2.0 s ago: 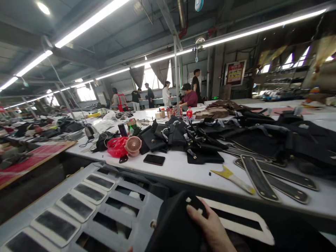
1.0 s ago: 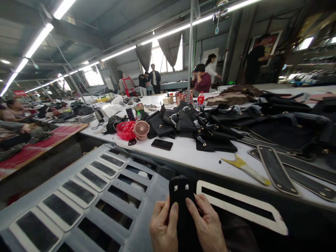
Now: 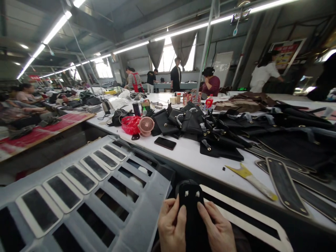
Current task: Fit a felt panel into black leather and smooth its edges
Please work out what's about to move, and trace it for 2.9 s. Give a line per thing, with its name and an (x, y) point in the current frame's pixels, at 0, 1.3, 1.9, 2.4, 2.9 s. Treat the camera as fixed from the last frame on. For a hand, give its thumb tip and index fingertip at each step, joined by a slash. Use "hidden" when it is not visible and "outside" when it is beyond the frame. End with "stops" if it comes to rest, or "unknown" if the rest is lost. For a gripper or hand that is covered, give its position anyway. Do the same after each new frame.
black leather bag body: (191, 213) (200, 215) (194, 211) (192, 213) (196, 217)
left hand: (183, 207)/(183, 197) (190, 202)/(192, 188) (193, 213)/(189, 187) (194, 221)/(190, 190) (196, 238)/(195, 195)
right hand: (198, 206)/(194, 210) (209, 202)/(206, 187) (200, 218)/(195, 221) (198, 213)/(195, 218) (206, 210)/(202, 216)

